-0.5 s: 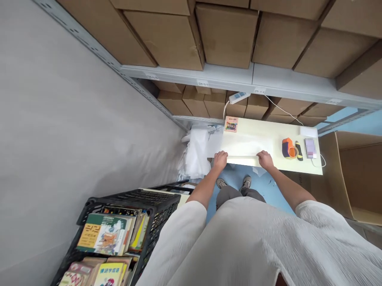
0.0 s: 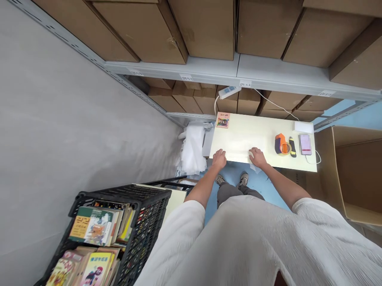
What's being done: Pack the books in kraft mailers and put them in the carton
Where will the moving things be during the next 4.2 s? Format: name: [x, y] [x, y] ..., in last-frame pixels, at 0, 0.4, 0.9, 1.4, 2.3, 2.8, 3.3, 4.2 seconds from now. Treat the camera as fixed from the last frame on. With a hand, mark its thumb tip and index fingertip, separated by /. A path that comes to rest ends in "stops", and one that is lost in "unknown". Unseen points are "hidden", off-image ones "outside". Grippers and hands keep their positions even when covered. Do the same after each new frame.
small pink book: [223, 120] [223, 120] [223, 120] [223, 120] [233, 127] [243, 145] [243, 144] [244, 142]
left hand: [224, 158]/[226, 153] [228, 157]/[228, 148] [222, 147]/[224, 139] [224, 143]/[224, 130] [222, 142]/[224, 130] [238, 157]/[241, 148] [247, 160]/[250, 151] [237, 154]/[239, 142]
right hand: [250, 155]/[249, 151] [249, 159]/[248, 152] [244, 147]/[243, 145] [229, 132]/[229, 128] [240, 134]/[239, 136] [252, 153]/[250, 153] [259, 156]/[264, 153] [243, 153]/[241, 149]

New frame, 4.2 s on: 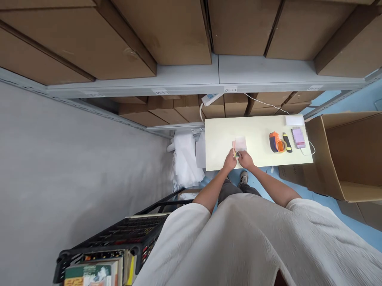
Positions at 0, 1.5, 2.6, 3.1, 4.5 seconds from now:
white translucent wrapping sheet: [236, 149] [242, 148] [246, 147] [238, 153] [246, 149]
small pink book: [239, 146] [245, 144] [248, 145] [240, 149] [243, 146]
left hand: [234, 159]/[234, 147] [248, 149]/[246, 149] [247, 157]/[247, 150] [229, 157]/[232, 152] [250, 157]/[248, 147]
right hand: [241, 157]/[238, 153] [250, 146]/[248, 151] [253, 151]/[254, 147] [245, 152]/[244, 152] [285, 149]/[285, 145]

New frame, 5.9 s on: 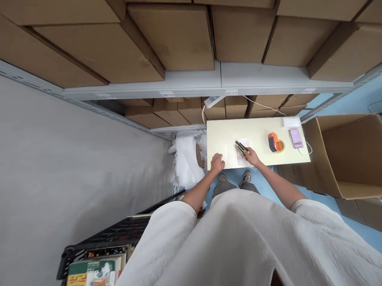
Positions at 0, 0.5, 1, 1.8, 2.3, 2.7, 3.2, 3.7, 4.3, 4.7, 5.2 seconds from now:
white translucent wrapping sheet: [239, 153] [236, 153] [238, 151] [242, 153] [244, 152] [245, 149] [246, 150] [243, 151] stops
black and yellow utility knife: [242, 149] [230, 146] [233, 162] [246, 154] [275, 121] [288, 74] [293, 75] stops
left hand: [223, 162]/[223, 156] [217, 162]/[220, 155] [217, 163]/[220, 155] [219, 164]/[221, 156] [239, 158]/[242, 151] [241, 156]/[243, 152] [239, 158]/[239, 151] [228, 161]/[230, 153] [221, 164]/[226, 154] [213, 162]/[211, 151] [230, 160]/[233, 153]
right hand: [243, 149]/[243, 151] [233, 148]/[234, 149] [237, 163]/[238, 165] [248, 156]/[250, 161] [277, 124]/[273, 123] [290, 80]/[289, 75] [270, 108]/[266, 104] [248, 153]/[250, 148] [245, 154]/[252, 151] [245, 155]/[251, 152] [245, 155]/[249, 153]

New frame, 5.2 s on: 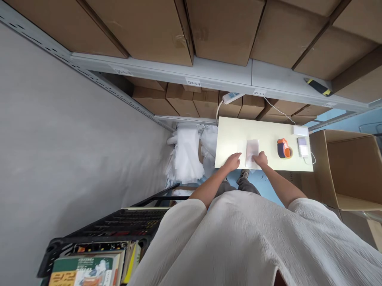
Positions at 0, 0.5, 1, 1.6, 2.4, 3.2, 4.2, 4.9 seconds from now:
white translucent wrapping sheet: [252, 153] [242, 153] [240, 152] [238, 149] [226, 130] [226, 129] [231, 132] [231, 132]
small pink book: [252, 149] [242, 149] [240, 149] [238, 145] [226, 127] [225, 127] [231, 129] [231, 129]
left hand: [239, 160]/[242, 153] [239, 149]/[237, 148] [235, 154]/[231, 148] [233, 155]/[233, 150] [226, 146]/[225, 137] [224, 147]/[225, 137] [229, 192]/[222, 181] outside
right hand: [253, 157]/[258, 156] [247, 152]/[247, 155] [247, 157]/[246, 157] [244, 154]/[243, 154] [232, 137]/[231, 135] [236, 137]/[235, 134] [237, 180]/[232, 178] outside

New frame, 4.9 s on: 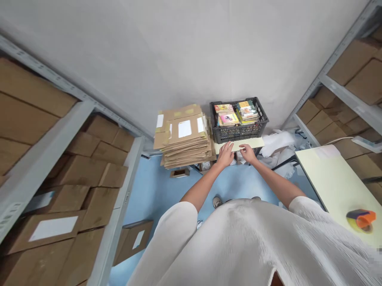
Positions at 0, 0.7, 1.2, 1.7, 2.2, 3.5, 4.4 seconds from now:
kraft mailer box with white labels: [185, 127] [186, 128] [184, 126] [196, 118] [262, 127] [340, 165] [326, 165]
left hand: [232, 152]/[234, 144] [179, 144]/[179, 135] [176, 140]/[179, 130] [187, 135]/[192, 122] [251, 138]/[260, 130] [325, 158]/[331, 163] [309, 157]/[313, 158]
right hand: [241, 150]/[238, 147] [202, 141]/[199, 135] [196, 133]/[194, 132] [209, 131]/[208, 128] [270, 144]/[268, 138] [330, 171]/[331, 168] [334, 178]/[334, 177]

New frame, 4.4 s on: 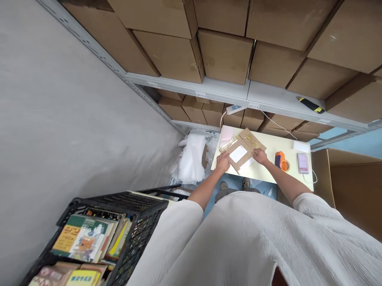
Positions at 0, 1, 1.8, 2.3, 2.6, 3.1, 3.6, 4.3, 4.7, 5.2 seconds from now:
kraft mailer box with white labels: [242, 150] [241, 149] [254, 144] [259, 149] [258, 148] stops
left hand: [227, 161]/[230, 155] [230, 161]/[230, 157] [238, 139]/[237, 140] [245, 144]/[244, 140] [245, 145]/[241, 142] [247, 147]/[246, 139] [248, 146]/[248, 139] [250, 147]/[247, 135] [250, 148]/[248, 137] [250, 143]/[248, 135]
right hand: [254, 154]/[253, 151] [254, 145]/[254, 138] [274, 138]/[275, 134] unknown

